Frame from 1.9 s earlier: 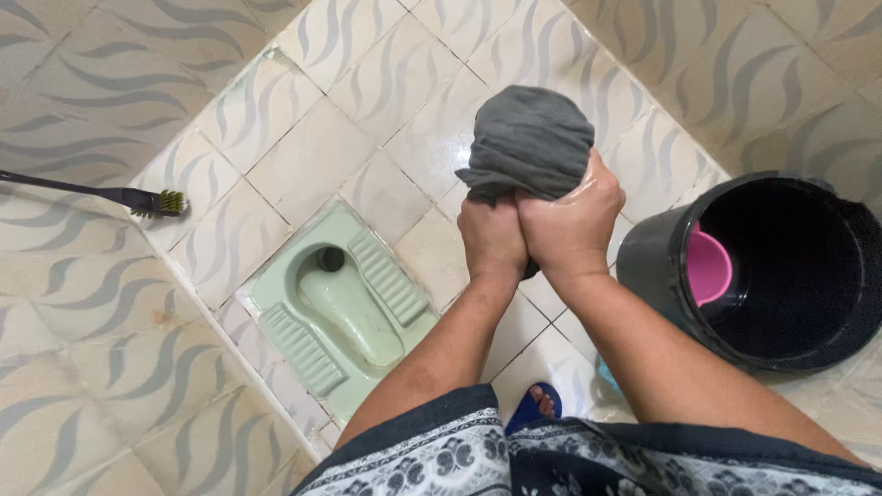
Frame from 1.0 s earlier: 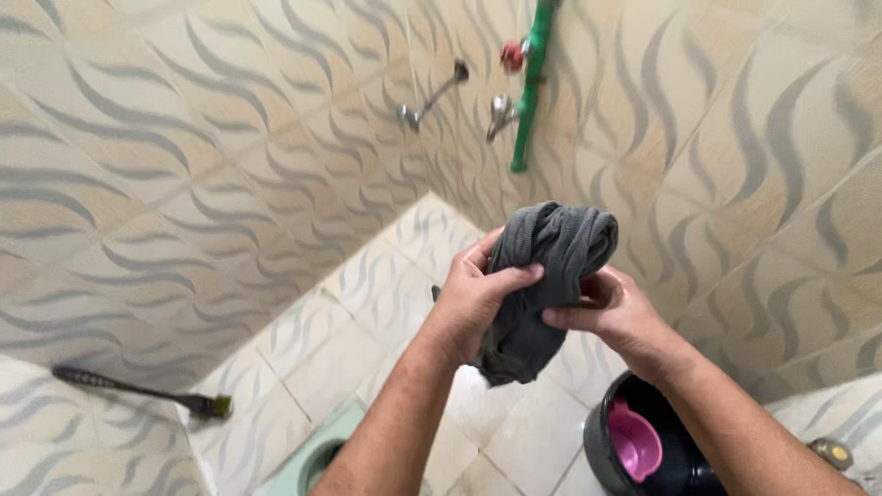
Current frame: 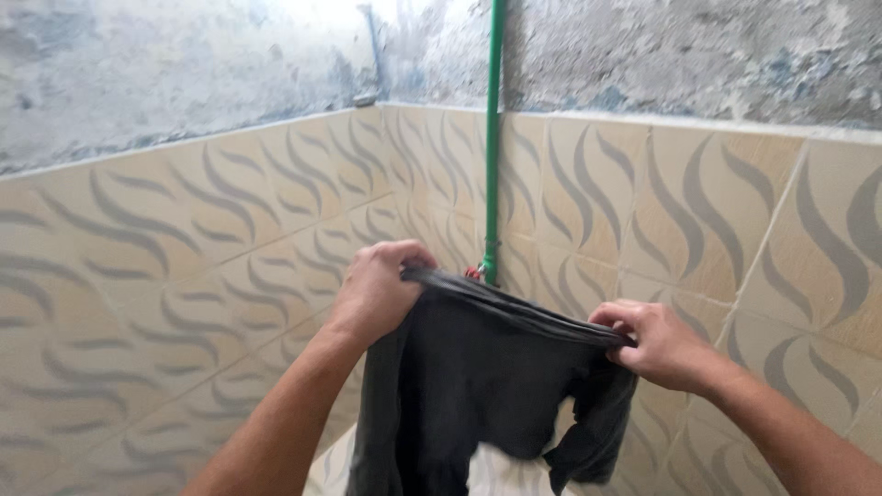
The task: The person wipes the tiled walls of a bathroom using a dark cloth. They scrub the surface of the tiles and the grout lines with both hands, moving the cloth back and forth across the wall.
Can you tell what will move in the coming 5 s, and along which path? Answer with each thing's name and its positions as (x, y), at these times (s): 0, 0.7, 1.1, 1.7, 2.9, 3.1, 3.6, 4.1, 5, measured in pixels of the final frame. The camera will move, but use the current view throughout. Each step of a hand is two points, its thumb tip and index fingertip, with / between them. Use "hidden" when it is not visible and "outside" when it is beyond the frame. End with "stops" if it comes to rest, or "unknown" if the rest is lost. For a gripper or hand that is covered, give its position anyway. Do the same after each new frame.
dark grey cloth: (489, 379) (532, 273) (619, 271) (690, 209) (529, 192) (540, 195) (623, 216) (831, 273) (755, 241)
left hand: (418, 278)/(430, 263) (478, 198)/(483, 194) (544, 224)/(549, 214) (646, 170)/(648, 135) (531, 169)/(541, 138) (533, 181)/(542, 138) (615, 204)/(631, 160) (818, 256)/(877, 197) (739, 215)/(785, 179)
right hand: (608, 350)/(589, 326) (614, 278)/(617, 249) (772, 285)/(780, 267) (762, 194)/(803, 154) (529, 182)/(550, 149) (547, 190)/(561, 159) (637, 221)/(662, 192) (872, 268)/outside (780, 222)/(843, 196)

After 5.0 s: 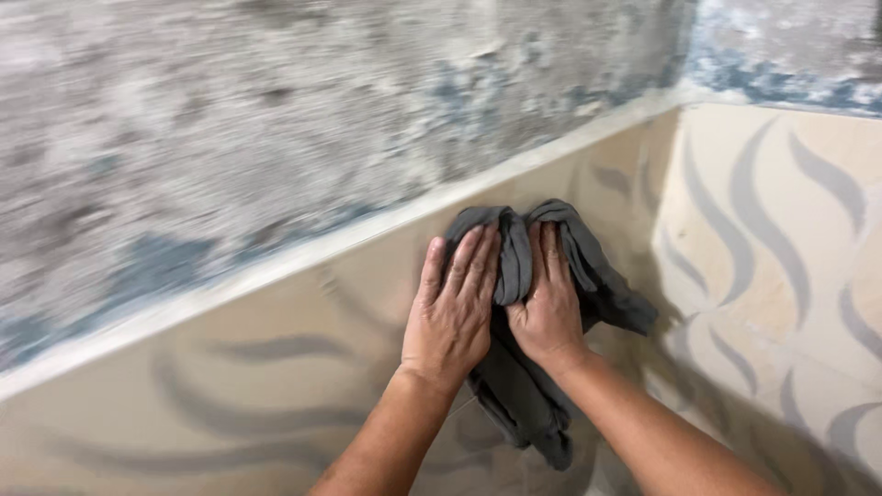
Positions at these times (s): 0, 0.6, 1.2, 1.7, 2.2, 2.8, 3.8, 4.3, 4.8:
dark grey cloth: (524, 317) outside outside outside (430, 369) (383, 434) (559, 330) (365, 433) (486, 355)
left hand: (483, 299)/(492, 237) outside/(76, 415) outside/(40, 438) outside/(157, 456) (274, 446)/(297, 336) (287, 440)/(307, 327) (279, 418)/(287, 330) (282, 436)/(290, 353) (480, 317)/(488, 239)
right hand: (508, 277)/(536, 225) (169, 464)/(186, 402) outside (205, 457)/(262, 365) (402, 367)/(452, 276) (265, 456)/(381, 382) (533, 298)/(555, 283) (269, 432)/(344, 358) (443, 298)/(491, 254)

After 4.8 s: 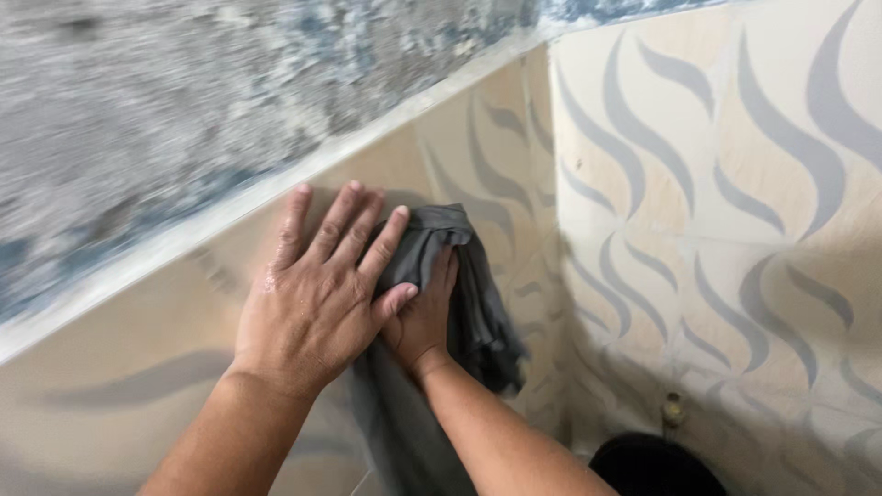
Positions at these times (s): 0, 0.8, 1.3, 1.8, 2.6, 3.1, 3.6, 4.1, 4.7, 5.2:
dark grey cloth: (434, 338) (501, 324) outside outside (856, 258) outside outside (655, 163) (654, 164) (827, 175)
left hand: (413, 289)/(399, 205) (443, 259)/(427, 178) outside/(344, 428) outside/(285, 396) (775, 198)/(737, 181) outside (873, 141)/(864, 53) (645, 151)/(603, 94) (654, 134)/(601, 83) (847, 170)/(805, 96)
right hand: (373, 292)/(410, 235) (497, 255)/(501, 246) (367, 417)/(352, 403) (402, 473)/(361, 472) outside outside outside (643, 132)/(650, 72) (638, 130)/(625, 83) (839, 147)/(853, 80)

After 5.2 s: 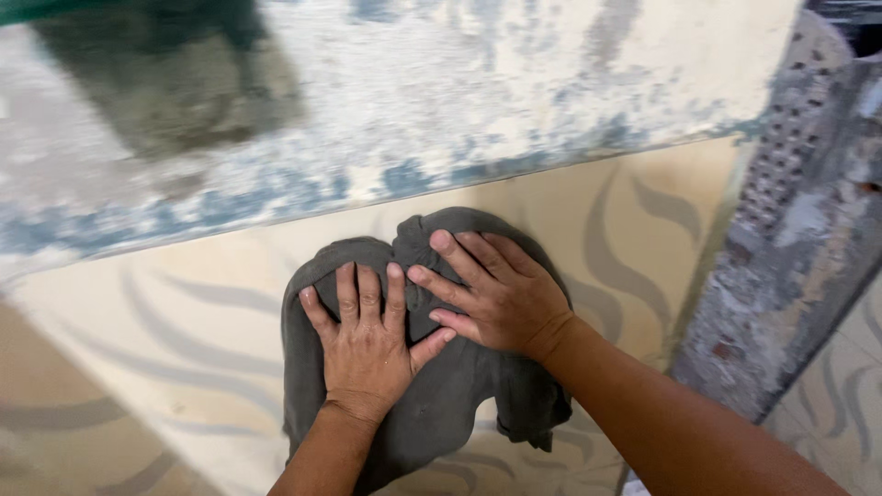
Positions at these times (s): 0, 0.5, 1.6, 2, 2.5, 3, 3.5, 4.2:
dark grey cloth: (434, 351) (568, 308) (490, 319) (276, 380) (283, 391) (493, 386) (480, 440) (408, 420)
left hand: (448, 333)/(392, 266) (604, 306)/(577, 236) (482, 304)/(466, 240) (284, 354)/(213, 305) (279, 362)/(186, 328) (485, 361)/(451, 305) (479, 415)/(471, 362) (410, 453)/(400, 403)
right hand: (433, 318)/(412, 268) (585, 287)/(602, 235) (485, 280)/(522, 206) (269, 347)/(229, 291) (254, 353)/(211, 306) (499, 353)/(486, 309) (501, 402)/(524, 350) (425, 434)/(427, 382)

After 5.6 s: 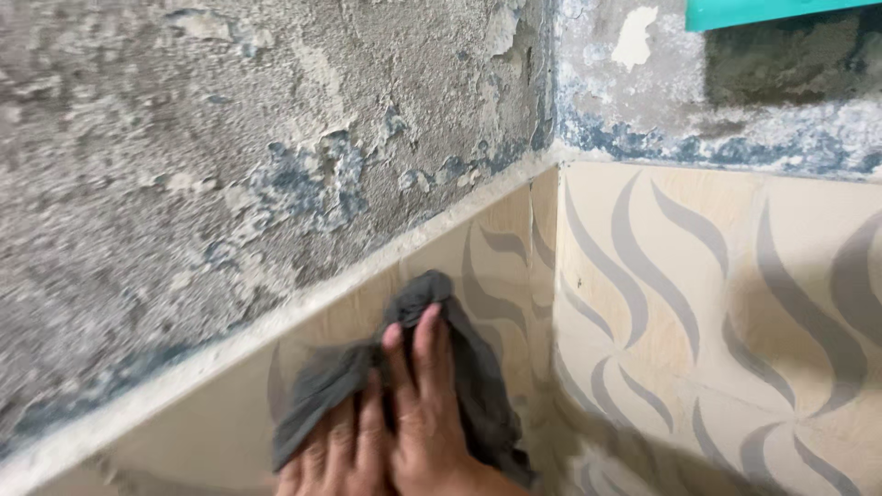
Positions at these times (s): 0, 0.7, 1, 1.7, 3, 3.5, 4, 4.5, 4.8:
dark grey cloth: (400, 393) outside outside hidden hidden hidden hidden outside outside
left hand: (369, 418)/(361, 374) outside outside unknown
right hand: (373, 400)/(398, 333) outside outside unknown

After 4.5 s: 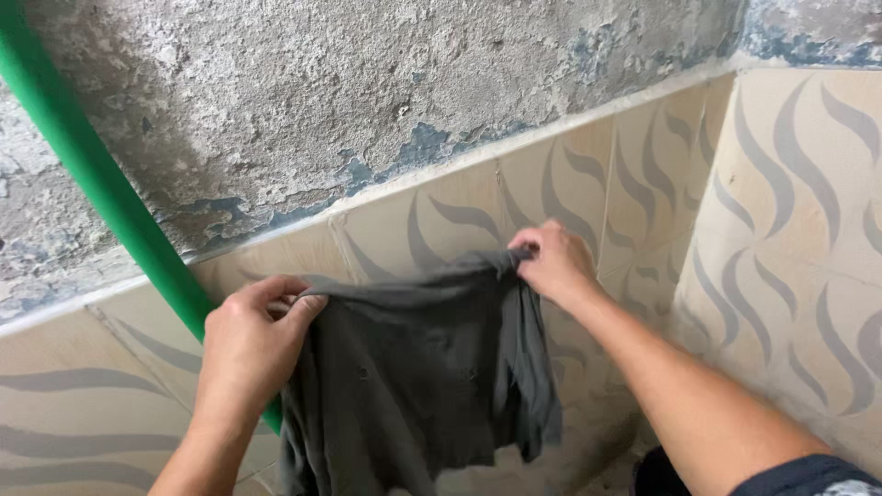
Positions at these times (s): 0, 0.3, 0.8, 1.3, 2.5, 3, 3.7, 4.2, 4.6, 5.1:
dark grey cloth: (413, 372) (427, 305) (466, 295) (530, 233) (591, 228) (555, 254) (347, 316) (354, 310) (445, 286) (596, 201)
left hand: (309, 298)/(293, 288) (321, 267)/(316, 242) (457, 318)/(455, 265) (532, 240)/(536, 175) (603, 209)/(612, 149) (554, 221)/(579, 172) (355, 301)/(358, 241) (357, 296)/(373, 248) (452, 246)/(476, 201) (568, 188)/(578, 125)
right hand: (527, 265)/(519, 252) (470, 239)/(481, 196) (453, 283)/(475, 221) (532, 200)/(557, 148) (592, 179)/(622, 135) (558, 227)/(586, 186) (331, 375)/(370, 296) (352, 325)/(373, 297) (379, 300)/(423, 268) (565, 184)/(616, 170)

